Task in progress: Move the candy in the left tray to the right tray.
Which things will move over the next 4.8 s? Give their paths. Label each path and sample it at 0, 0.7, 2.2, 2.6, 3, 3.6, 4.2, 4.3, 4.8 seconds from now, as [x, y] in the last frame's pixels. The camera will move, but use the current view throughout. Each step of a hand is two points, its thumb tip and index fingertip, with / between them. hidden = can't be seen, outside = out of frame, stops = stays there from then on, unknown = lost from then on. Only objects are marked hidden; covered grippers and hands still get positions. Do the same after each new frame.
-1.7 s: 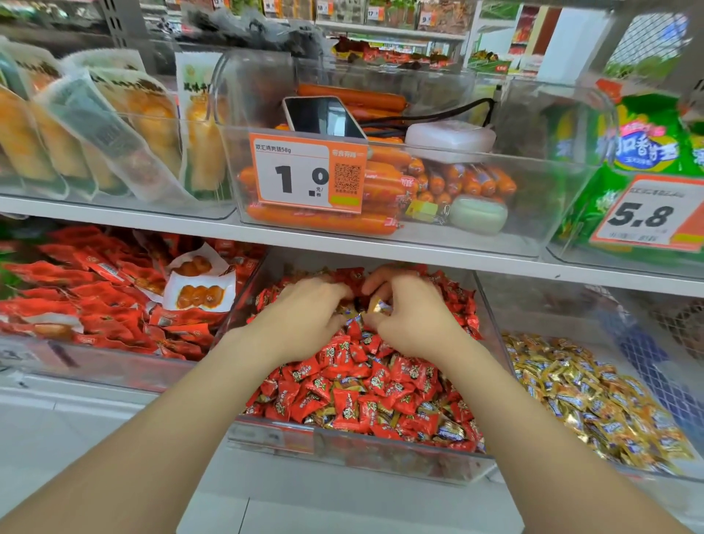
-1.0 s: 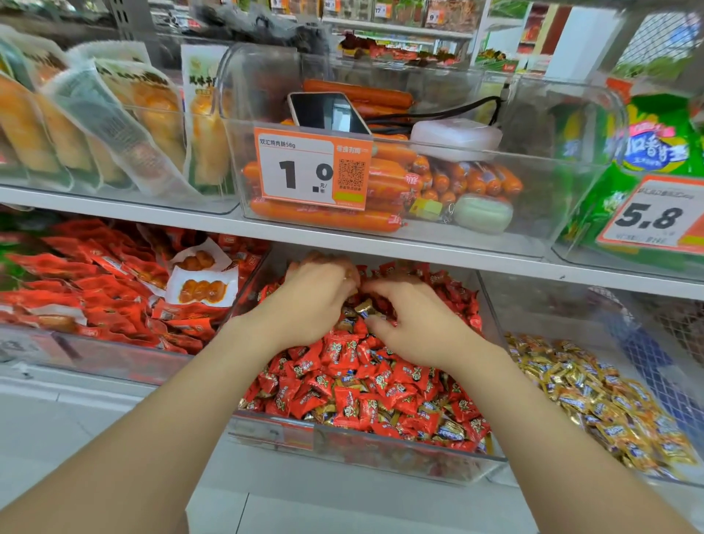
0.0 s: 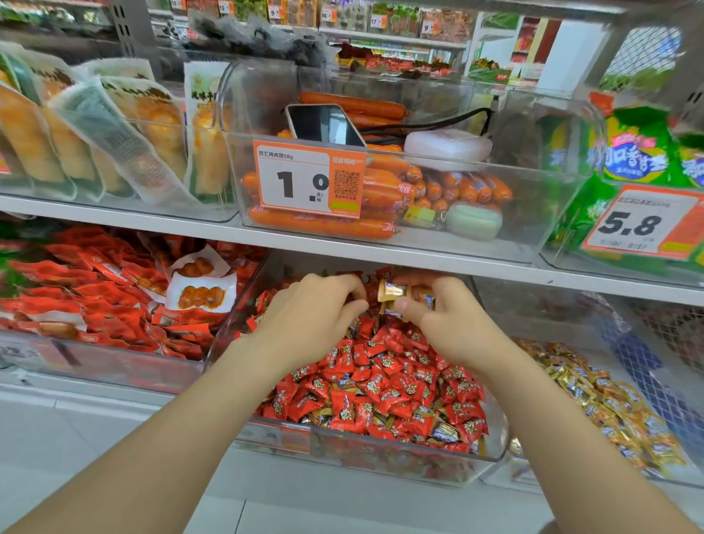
handful of gold-wrapped candies: [403, 296] [426, 322] [389, 374] [375, 379] [362, 383] [344, 389] [368, 346] [376, 333] [489, 328]
handful of gold-wrapped candies: hidden hidden hidden hidden hidden [297, 358] [306, 349] [316, 349] [437, 347]
left hand: [365, 298]/[366, 297] [355, 322]/[348, 305] [339, 402]/[339, 396] [315, 356]/[313, 346] [331, 426]/[312, 395] [311, 364]/[292, 373] [338, 350]/[342, 337] [354, 350]/[355, 343] [466, 353]/[437, 358]
right hand: [398, 299]/[393, 283] [437, 318]/[403, 305] [347, 379]/[360, 380] [377, 396]/[384, 382] [340, 393]/[351, 377] [338, 408]/[342, 393] [356, 355]/[364, 371] [368, 339]/[365, 353] [485, 335]/[480, 359]

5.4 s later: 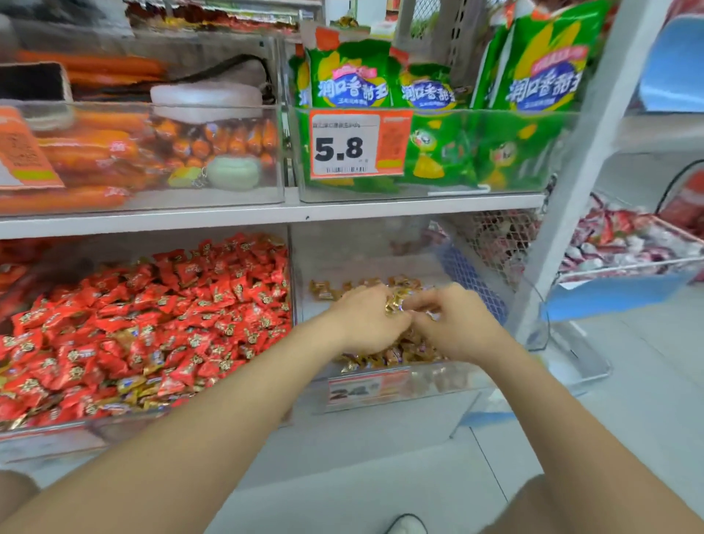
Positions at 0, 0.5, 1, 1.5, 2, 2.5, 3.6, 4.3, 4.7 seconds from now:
handful of gold-wrapped candies: hidden hidden hidden hidden hidden hidden [148, 295] [169, 278] [172, 286]
handful of gold-wrapped candies: hidden hidden hidden hidden hidden hidden hidden [79, 305] [95, 322]
left hand: [409, 315]/[389, 307] [160, 386]/[103, 355] [143, 365]/[68, 315] [120, 388]/[115, 284] [89, 315]/[109, 298] [58, 360]/[76, 351] [104, 336]/[120, 317] [79, 297]/[112, 278] [68, 295]/[97, 314]
right hand: [413, 319]/[402, 314] [207, 371]/[194, 355] [143, 356]/[120, 294] [153, 314]/[150, 283] [129, 336]/[107, 328] [178, 316]/[131, 308] [124, 308]/[126, 305] [169, 268]/[163, 261] [156, 278]/[136, 288]

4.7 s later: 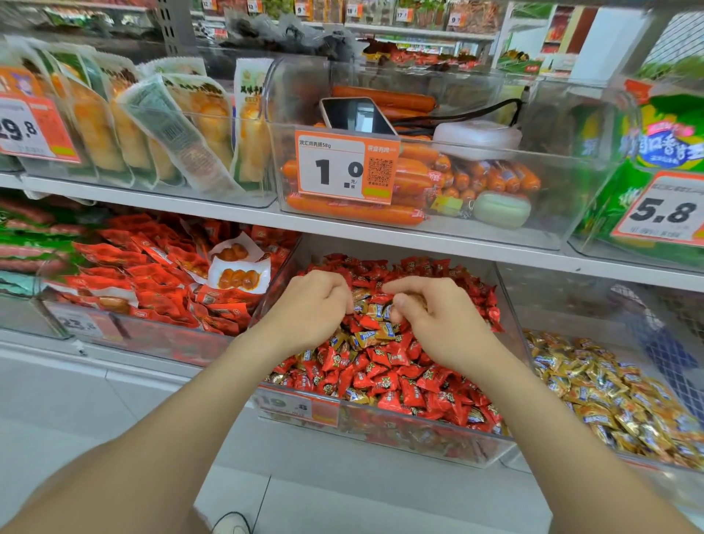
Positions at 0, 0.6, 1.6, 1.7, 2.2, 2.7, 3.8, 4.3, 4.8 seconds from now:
handful of gold-wrapped candies: [416, 302] [368, 321] [532, 322] [574, 342] hidden hidden hidden hidden hidden
handful of gold-wrapped candies: [337, 312] [345, 336] [425, 351] [473, 366] [609, 360] hidden hidden hidden hidden
handful of gold-wrapped candies: hidden hidden hidden hidden hidden hidden [408, 286] [430, 290] [426, 301]
handful of gold-wrapped candies: hidden hidden hidden hidden hidden hidden hidden [380, 315] [352, 293]
left hand: [334, 287]/[349, 309] [349, 352]/[324, 341] [435, 342]/[441, 343] [487, 357]/[491, 357] [625, 366]/[591, 370] [386, 335]/[397, 331] [352, 314]/[376, 298] [384, 316]/[380, 313] [347, 290]/[368, 292]
right hand: [405, 290]/[384, 295] [360, 331]/[383, 335] [528, 315]/[524, 327] [574, 337]/[570, 351] [666, 383]/[642, 346] [501, 370]/[472, 365] [403, 280]/[394, 274] [420, 293]/[409, 288] [404, 284]/[398, 296]

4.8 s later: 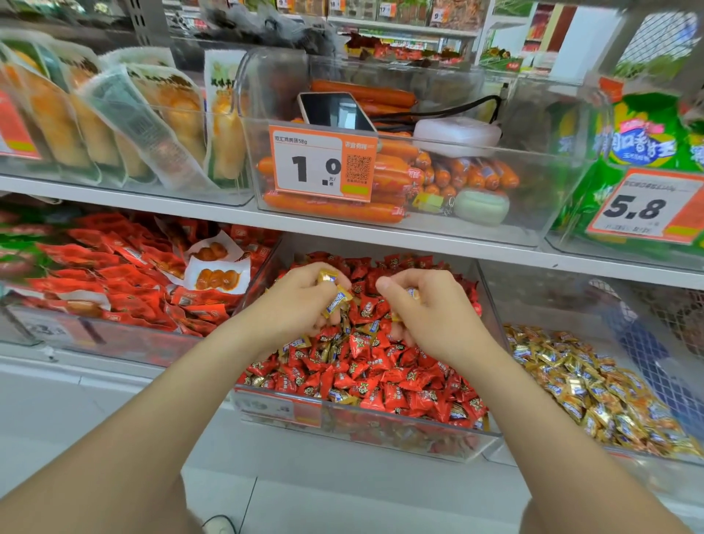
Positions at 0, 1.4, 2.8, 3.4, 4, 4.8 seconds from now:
handful of gold-wrapped candies: [408, 298] hidden [385, 303] [341, 324] [425, 295] [626, 350]
handful of gold-wrapped candies: [334, 292] [302, 314] [307, 335] [329, 318] [355, 297] [580, 348]
left hand: [329, 289]/[350, 291] [317, 303]/[285, 334] [302, 325]/[317, 303] [314, 311]/[319, 321] [354, 289]/[352, 323] [604, 345]/[593, 359]
right hand: [387, 282]/[381, 294] [326, 349]/[333, 333] [369, 295]/[347, 305] [341, 339]/[330, 323] [407, 282]/[390, 285] [606, 342]/[597, 356]

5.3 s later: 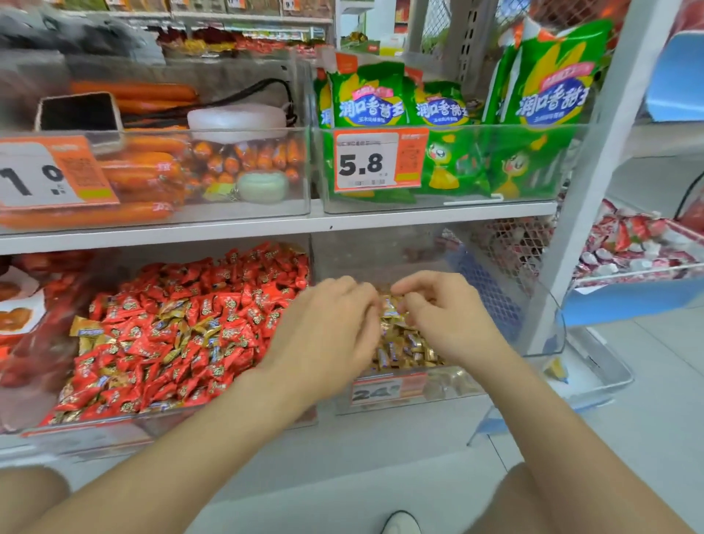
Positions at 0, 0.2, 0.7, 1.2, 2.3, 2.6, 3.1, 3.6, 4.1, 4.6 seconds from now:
handful of gold-wrapped candies: hidden hidden hidden hidden [190, 321] [195, 296] [200, 292] [204, 289] [215, 295] [233, 278]
handful of gold-wrapped candies: hidden hidden hidden hidden [148, 341] [138, 321] [153, 306] [195, 309] [204, 312] [196, 304]
left hand: [373, 311]/[372, 316] [210, 324]/[204, 317] [174, 318]/[90, 296] [187, 353]/[161, 303] [160, 357]/[174, 328] [148, 324]/[163, 312] [136, 307]/[164, 297] [192, 320]/[199, 294] [201, 320]/[205, 299] [192, 311]/[195, 289]
right hand: [411, 297]/[392, 295] [299, 325]/[278, 323] [180, 316]/[169, 296] [162, 311]/[149, 296] [195, 325]/[206, 324] [180, 297]/[171, 286] [197, 325]/[197, 304] [210, 292]/[200, 286] [230, 277]/[234, 301] [208, 274]/[201, 280]

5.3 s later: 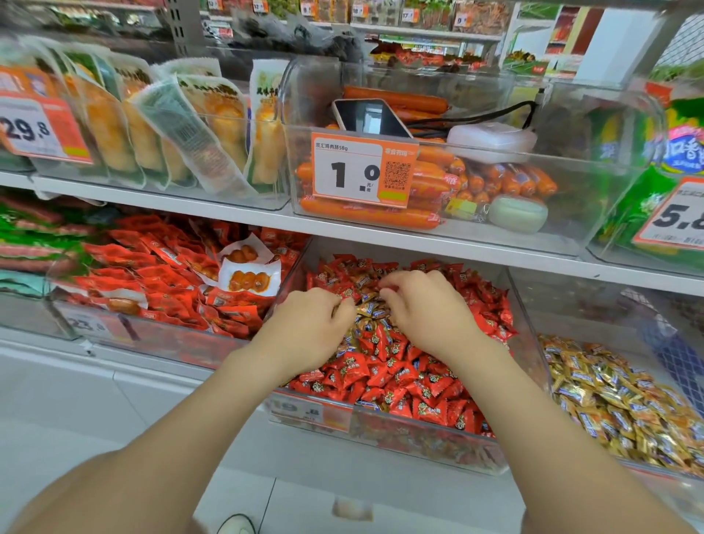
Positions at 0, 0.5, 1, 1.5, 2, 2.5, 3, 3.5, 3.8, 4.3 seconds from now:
handful of gold-wrapped candies: [394, 308] [360, 314] [365, 313] [418, 299] [569, 332] hidden hidden hidden hidden hidden
handful of gold-wrapped candies: hidden hidden hidden [380, 293] [497, 328] [644, 383] hidden hidden hidden hidden
left hand: [346, 298]/[322, 330] [333, 308]/[321, 320] [336, 323]/[336, 304] [380, 289]/[380, 294] [495, 331]/[492, 331] [646, 394]/[626, 373] [482, 343]/[482, 347] [386, 359]/[374, 346] [373, 349]/[369, 348] [363, 297]/[367, 307]
right hand: [385, 287]/[377, 285] [340, 339]/[367, 303] [347, 326]/[366, 318] [411, 287]/[417, 311] [581, 316]/[593, 342] outside/[675, 387] [551, 377]/[521, 373] [409, 333]/[380, 297] [399, 338]/[374, 305] [427, 349]/[403, 338]

